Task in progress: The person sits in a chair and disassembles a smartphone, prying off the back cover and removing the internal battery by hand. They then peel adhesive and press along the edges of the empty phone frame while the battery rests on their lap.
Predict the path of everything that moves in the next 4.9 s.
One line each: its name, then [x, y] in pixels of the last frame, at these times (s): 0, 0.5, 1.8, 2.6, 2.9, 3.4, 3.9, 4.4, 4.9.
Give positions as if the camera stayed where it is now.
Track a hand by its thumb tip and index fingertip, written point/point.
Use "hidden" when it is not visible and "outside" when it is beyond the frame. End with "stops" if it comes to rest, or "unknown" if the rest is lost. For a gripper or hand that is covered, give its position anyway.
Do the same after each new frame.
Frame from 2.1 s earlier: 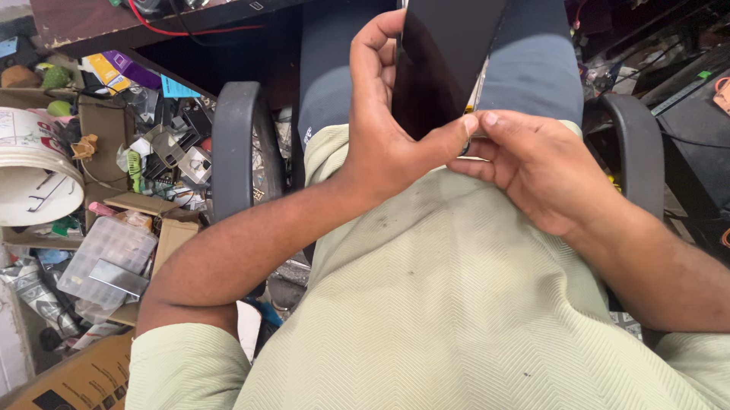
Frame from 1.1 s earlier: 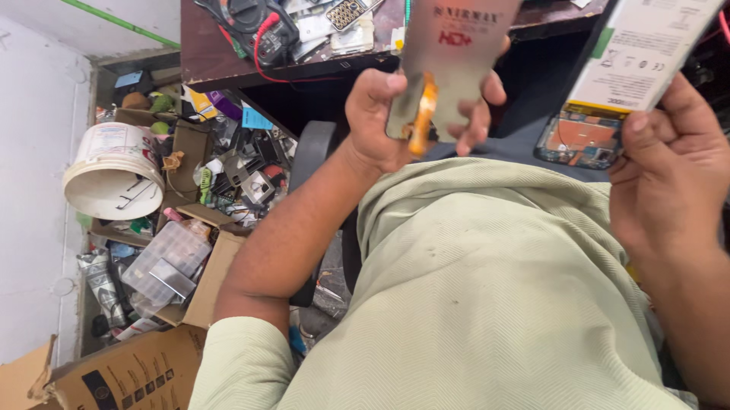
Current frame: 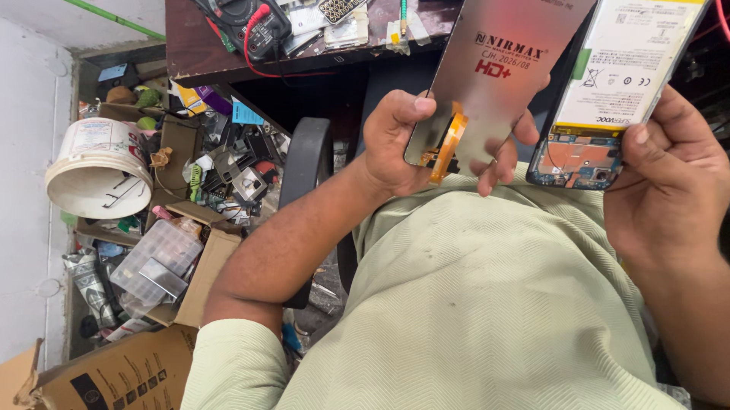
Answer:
left hand: [424, 104]/[519, 112] [424, 103]/[527, 95] [430, 95]/[518, 105] [433, 97]/[520, 102] [441, 94]/[524, 105] [438, 96]/[523, 103] [442, 103]/[522, 111] [438, 103]/[520, 116] [446, 93]/[523, 104]

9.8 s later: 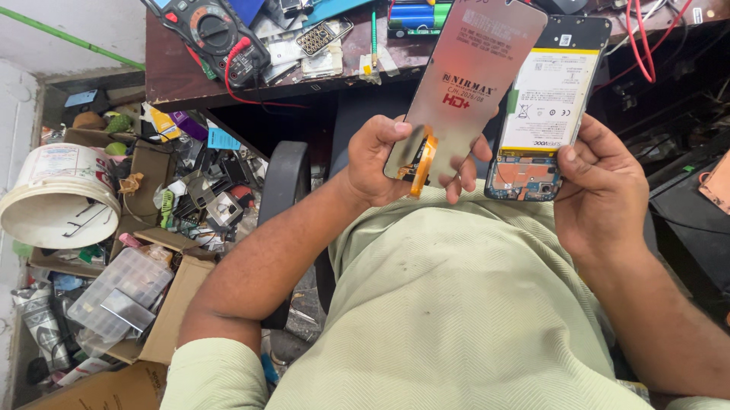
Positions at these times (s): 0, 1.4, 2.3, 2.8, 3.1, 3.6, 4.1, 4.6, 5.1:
opened smartphone body with white battery: [547, 106] [580, 109] [576, 107] [564, 102] [547, 104] [528, 118] [520, 120] [510, 122] [510, 129]
phone display panel with orange flex cable: [465, 89] [424, 77] [388, 69] hidden hidden hidden hidden hidden hidden
left hand: [403, 124]/[476, 125] [380, 115]/[455, 85] [373, 72]/[405, 73] unknown
right hand: [565, 146]/[566, 112] [554, 158]/[580, 121] [557, 155]/[583, 125] [554, 146]/[575, 115] [542, 150]/[563, 117] [519, 171]/[543, 134] [519, 167]/[539, 131] [537, 164]/[520, 141] [526, 171]/[518, 149]

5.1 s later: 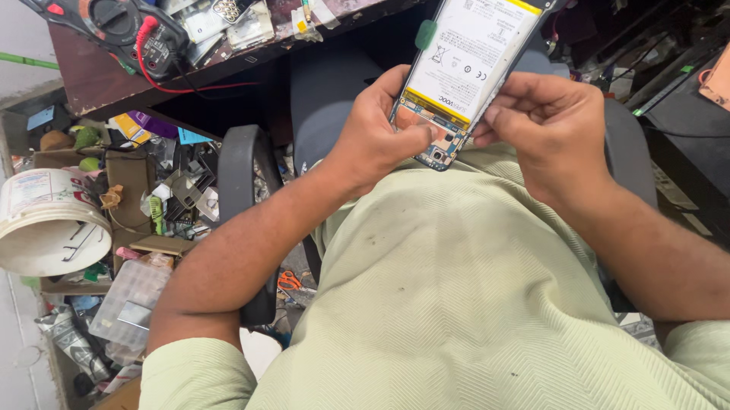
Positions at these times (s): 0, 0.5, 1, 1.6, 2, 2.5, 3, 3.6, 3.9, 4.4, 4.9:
opened smartphone body with white battery: [470, 63] [476, 70] [480, 65] [484, 58] [481, 55] [478, 54] stops
right hand: [495, 108]/[483, 84] [498, 109]/[495, 102] [500, 107]/[497, 99] [501, 103]/[501, 96] [498, 101]/[496, 94] [497, 100]/[495, 92] [492, 98]/[488, 90] [494, 98]/[492, 90] [494, 98]/[492, 88] [504, 92]/[491, 77] [490, 83]/[490, 81]

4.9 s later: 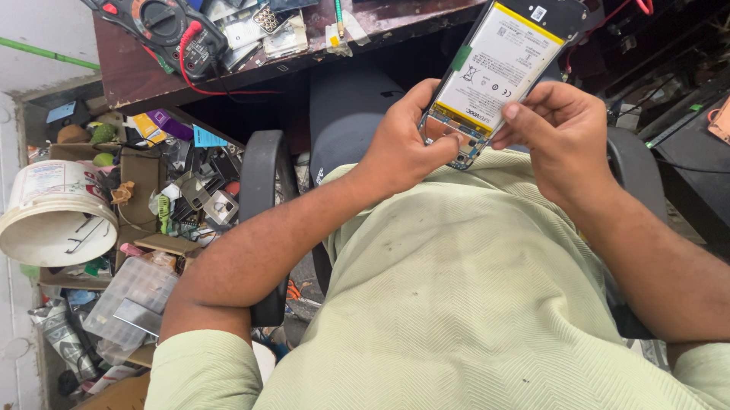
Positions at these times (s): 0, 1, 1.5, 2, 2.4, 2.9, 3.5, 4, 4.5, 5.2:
opened smartphone body with white battery: [500, 73] [498, 73] [497, 73] [497, 73] [498, 75] [520, 64] [515, 67] [512, 62] [522, 55] [493, 148]
left hand: [461, 136]/[463, 98] [458, 137]/[461, 101] [457, 136]/[462, 99] [458, 137]/[459, 102] [460, 137]/[462, 101] [473, 110]/[475, 91] [474, 127]/[487, 106] [476, 129]/[494, 114] [485, 118]/[490, 106] [488, 95]/[508, 85]
right hand: [511, 106]/[510, 104] [509, 106]/[505, 103] [480, 139]/[473, 114] [487, 141]/[475, 115] [483, 142]/[474, 116] [496, 124]/[492, 101] [495, 123]/[492, 102] [495, 125]/[490, 106] [510, 118]/[503, 98] [527, 112]/[522, 114]

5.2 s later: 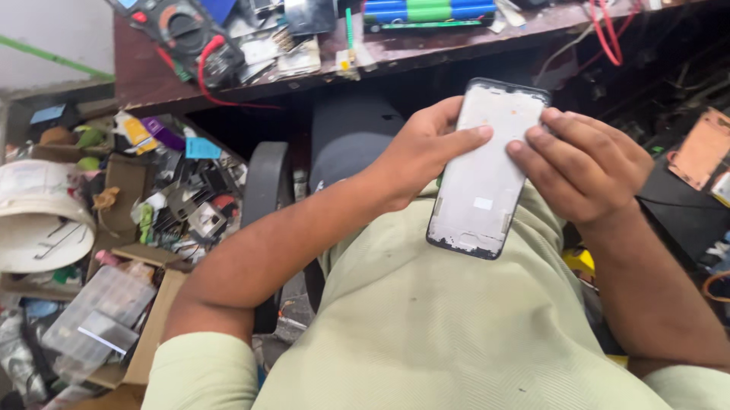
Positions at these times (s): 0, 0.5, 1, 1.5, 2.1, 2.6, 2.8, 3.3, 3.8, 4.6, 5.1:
opened smartphone body with white battery: [487, 169] [474, 117] [477, 114] [494, 145] [494, 143] [493, 145] [492, 145] [476, 144] [477, 151] [491, 105] [500, 90]
left hand: [485, 122]/[500, 115] [463, 97]/[470, 76] [489, 143]/[483, 109] [478, 172]/[487, 126] [477, 173]/[502, 113] [474, 173]/[499, 116] [473, 172]/[498, 115] [466, 152]/[475, 117] [466, 155]/[478, 121] [492, 106]/[476, 68] [479, 111]/[467, 108]
right hand: [519, 137]/[515, 138] [503, 147]/[494, 122] [489, 168]/[489, 144] [513, 145]/[528, 142] [513, 141]/[525, 139] [509, 141]/[520, 141] [507, 140]/[520, 141] [530, 125]/[541, 113] [507, 139]/[503, 128] [506, 143]/[501, 107] [511, 118]/[504, 103]

